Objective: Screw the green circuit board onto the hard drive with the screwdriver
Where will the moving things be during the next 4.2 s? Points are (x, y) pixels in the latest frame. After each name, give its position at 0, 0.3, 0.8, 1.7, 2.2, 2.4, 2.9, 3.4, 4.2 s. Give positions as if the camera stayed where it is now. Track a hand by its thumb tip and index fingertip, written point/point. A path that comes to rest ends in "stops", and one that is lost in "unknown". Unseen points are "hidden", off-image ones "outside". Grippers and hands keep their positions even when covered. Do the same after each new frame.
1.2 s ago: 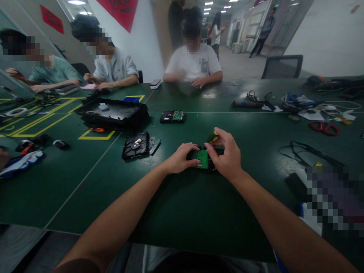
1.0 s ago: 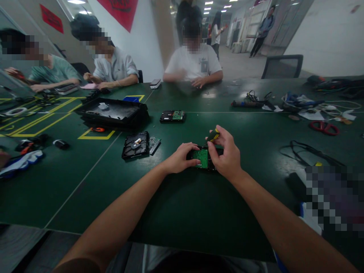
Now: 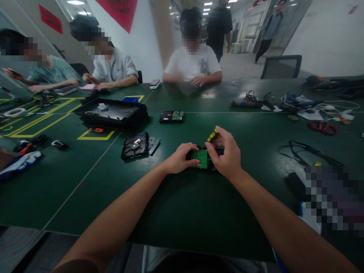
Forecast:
right hand: (209, 145)/(216, 126) (210, 145)/(219, 126) (213, 143)/(218, 125) (212, 144)/(211, 130) (210, 145)/(207, 134) stops

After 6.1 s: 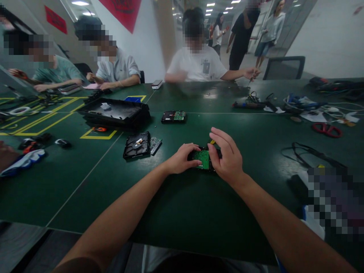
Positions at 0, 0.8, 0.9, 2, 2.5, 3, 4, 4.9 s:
right hand: (212, 147)/(210, 134) (213, 146)/(213, 130) (213, 146)/(213, 130) (210, 148)/(212, 129) (213, 146)/(216, 128) stops

